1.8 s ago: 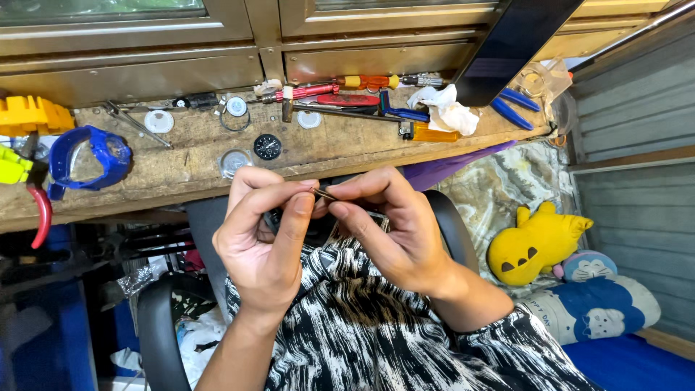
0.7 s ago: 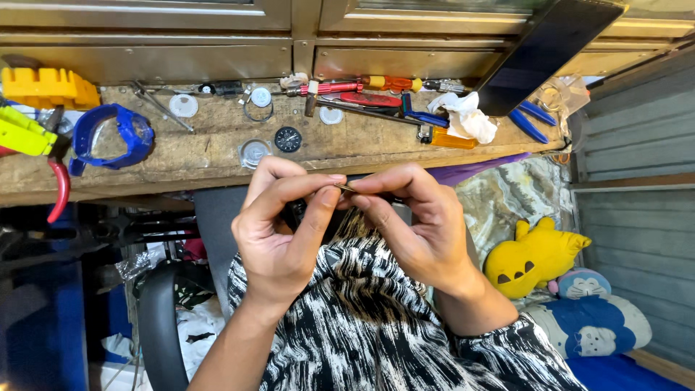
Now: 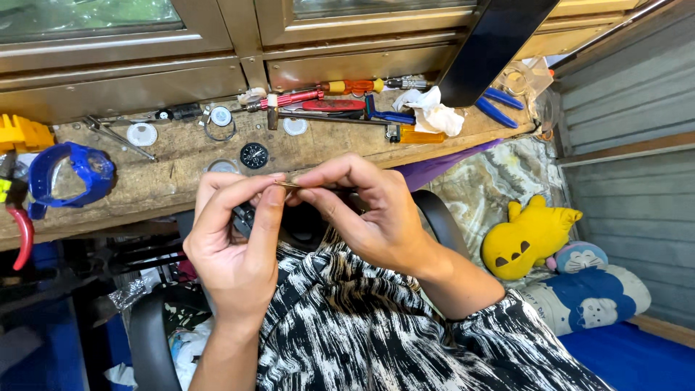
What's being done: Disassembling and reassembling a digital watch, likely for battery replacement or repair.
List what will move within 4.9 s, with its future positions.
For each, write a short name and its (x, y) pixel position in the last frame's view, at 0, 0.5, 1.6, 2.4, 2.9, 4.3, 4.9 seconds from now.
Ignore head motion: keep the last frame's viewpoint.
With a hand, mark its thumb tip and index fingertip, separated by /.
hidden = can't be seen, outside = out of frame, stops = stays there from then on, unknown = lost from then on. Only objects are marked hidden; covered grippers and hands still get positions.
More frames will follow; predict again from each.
dark grey watch case: (243, 219) (165, 223) (211, 198) (217, 192) (212, 197) stops
metal tweezers: (291, 186) (270, 154) (250, 158) stops
left hand: (274, 188)/(278, 179) (182, 175)/(180, 170) (222, 166)/(224, 157) (235, 162)/(229, 160) (226, 164)/(225, 155) (214, 177)/(228, 157) (215, 177)/(228, 158)
right hand: (306, 197)/(300, 182) (288, 165)/(280, 154) (264, 162)/(256, 156) stops

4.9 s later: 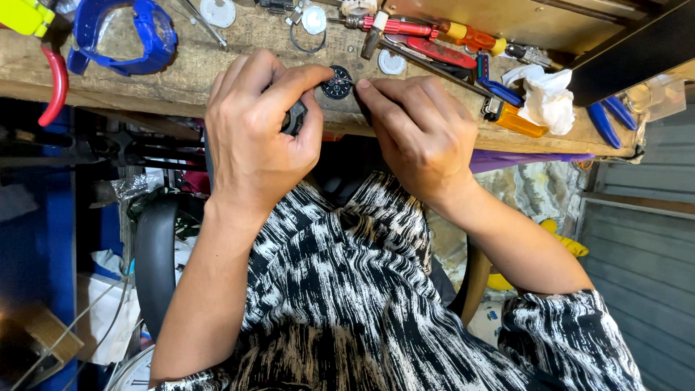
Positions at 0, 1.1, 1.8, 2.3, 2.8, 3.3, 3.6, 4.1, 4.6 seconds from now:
dark grey watch case: (292, 118) (293, 117) (299, 117) (299, 112) (300, 114) (300, 118) (297, 115) (226, 90) (209, 105)
metal tweezers: (353, 85) (352, 84) (353, 84) (355, 83) (354, 84) (354, 84) (357, 83) (389, 80) hidden
left hand: (302, 92)/(328, 73) (304, 92)/(330, 72) (309, 103)/(339, 80) (311, 106)/(339, 82) (310, 104)/(337, 81) (307, 97)/(335, 75) (308, 87)/(325, 65) (265, 99)/(221, 4) (259, 102)/(198, 38)
right hand: (370, 92)/(365, 85) (374, 92)/(361, 83) (375, 92)/(362, 83) (373, 95)/(364, 83) (373, 96)/(362, 84) (371, 95)/(362, 84) (373, 94)/(368, 82) (401, 91)/(398, 73) (333, 111)/(335, 57)

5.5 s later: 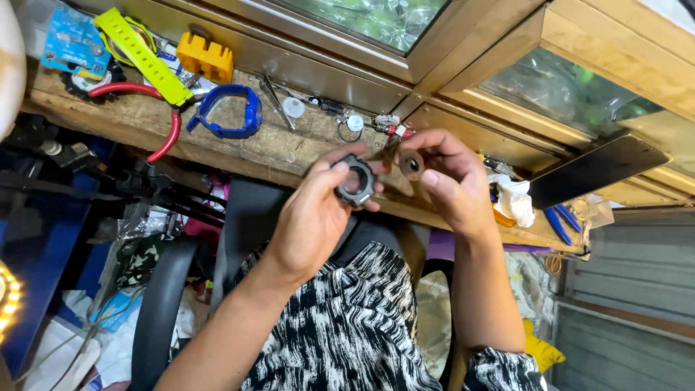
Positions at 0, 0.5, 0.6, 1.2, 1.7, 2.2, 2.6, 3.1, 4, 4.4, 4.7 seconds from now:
dark grey watch case: (353, 180) (383, 190) (386, 192) (391, 193) (380, 182) (382, 185) (386, 189) (395, 192) (393, 193) (373, 178) (383, 181)
watch movement with black dial: (412, 165) (395, 187) (398, 188) (396, 189) (388, 182) (382, 187) (394, 191) (395, 200) (414, 188) (431, 189) (402, 189)
left hand: (338, 169)/(363, 149) (364, 165)/(403, 149) (368, 171)/(403, 151) (368, 181)/(401, 152) (375, 189)/(388, 140) (371, 188)/(390, 140) (362, 185)/(392, 139) (371, 189)/(394, 140) (363, 188)/(395, 140) (376, 210)/(371, 161) (374, 206)/(375, 172)
right hand: (421, 174)/(407, 148) (406, 204)/(396, 171) (408, 207)/(398, 175) (408, 207)/(407, 166) (405, 182)/(407, 178) (402, 182)/(405, 186) (417, 185)/(415, 188) (418, 192)/(420, 192) (435, 189)/(435, 188) (456, 187)/(446, 186) (432, 192)/(421, 192)

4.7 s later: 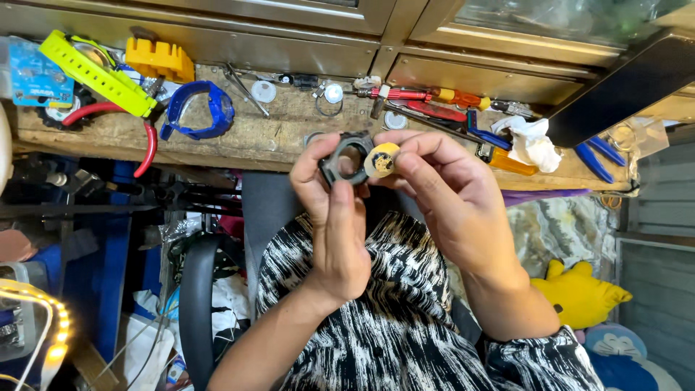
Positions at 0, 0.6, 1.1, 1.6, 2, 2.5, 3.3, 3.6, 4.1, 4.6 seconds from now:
dark grey watch case: (346, 160) (362, 153) (373, 152) (374, 151) (374, 152) (377, 152) (361, 157) (264, 168) (248, 181) (275, 174)
watch movement with black dial: (382, 161) (383, 150) (378, 156) (378, 155) (376, 155) (378, 154) (362, 158) (265, 169) (249, 181) (276, 175)
left hand: (339, 190)/(337, 151) (373, 175)/(338, 152) (383, 182)/(353, 141) (368, 177)/(357, 144) (369, 178)/(358, 146) (369, 181)/(358, 146) (350, 175)/(342, 151) (264, 178)/(248, 164) (240, 191)/(230, 174) (268, 192)/(259, 168)
right hand: (407, 161)/(396, 162) (408, 151)/(404, 149) (400, 156)/(402, 156) (399, 158)/(399, 157) (397, 157)/(400, 158) (397, 149)/(414, 139) (389, 164)/(399, 153) (403, 141)/(406, 129) (308, 172)/(311, 134) (327, 135)/(325, 126)

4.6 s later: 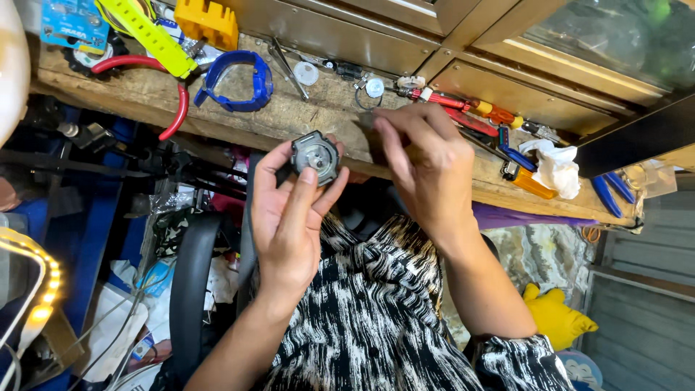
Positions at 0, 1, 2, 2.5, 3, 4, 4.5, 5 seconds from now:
dark grey watch case: (315, 157) (329, 152) (358, 169) (368, 172) (374, 174) (384, 177) (387, 175) (394, 182)
watch movement with black dial: (316, 159) (330, 153) (360, 170) (370, 175) (377, 177) (386, 182) (390, 180) (397, 187)
steel watch case back: (369, 122) (406, 139) stops
white plastic movement spacer ring: (410, 83) (410, 82) (354, 170) (362, 175) (366, 178) (373, 182) (376, 181) (384, 189)
left hand: (308, 175)/(297, 149) (323, 173)/(310, 132) (340, 183)/(349, 144) (355, 189)/(359, 144) (365, 196)/(366, 146) (380, 194)/(378, 149) (383, 192)/(383, 147) (395, 198)/(390, 152)
right hand: (378, 126)/(376, 117) (420, 92)/(427, 65) (387, 179)/(367, 171) (375, 198)/(376, 160) (380, 200)/(382, 165) (391, 208)/(400, 168) (395, 206)/(402, 169) (408, 188)/(422, 151)

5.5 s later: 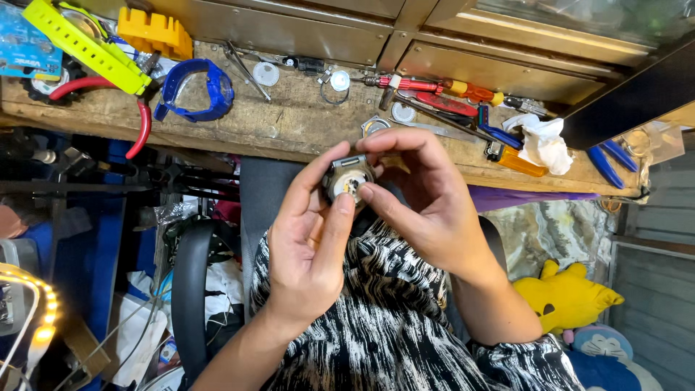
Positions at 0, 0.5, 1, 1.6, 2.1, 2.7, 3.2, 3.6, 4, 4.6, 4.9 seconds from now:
dark grey watch case: (350, 181) (361, 181) (365, 186) (367, 182) (361, 194) (343, 185) (350, 185) (342, 183) (347, 182) (348, 186) (342, 186)
watch movement with black dial: (352, 185) (362, 184) (367, 191) (369, 187) (357, 186) (344, 185) (351, 187) (342, 185) (348, 185) (349, 189) (343, 188)
metal tweezers: (434, 128) (434, 128) (434, 128) (434, 128) (434, 128) (434, 128) (409, 123) (440, 122) (382, 185) (378, 189) (372, 189)
white plastic movement spacer ring: (351, 186) (360, 184) (364, 190) (367, 187) (360, 196) (344, 186) (351, 187) (342, 185) (348, 186) (349, 190) (342, 189)
left hand: (349, 201)/(342, 152) (349, 207)/(346, 143) (358, 210)/(360, 150) (357, 208)/(357, 149) (351, 215)/(356, 162) (334, 199)/(341, 158) (340, 202)/(346, 151) (338, 199)/(341, 148) stops
right hand: (364, 195)/(366, 157) (380, 205)/(376, 185) (376, 208)/(382, 196) (385, 220)/(372, 188) (378, 223)/(364, 198) (382, 200)/(373, 179) (419, 130)/(424, 120) (445, 131)/(452, 116) (390, 197)/(391, 183) (390, 194)/(392, 186) (381, 199)/(386, 190)

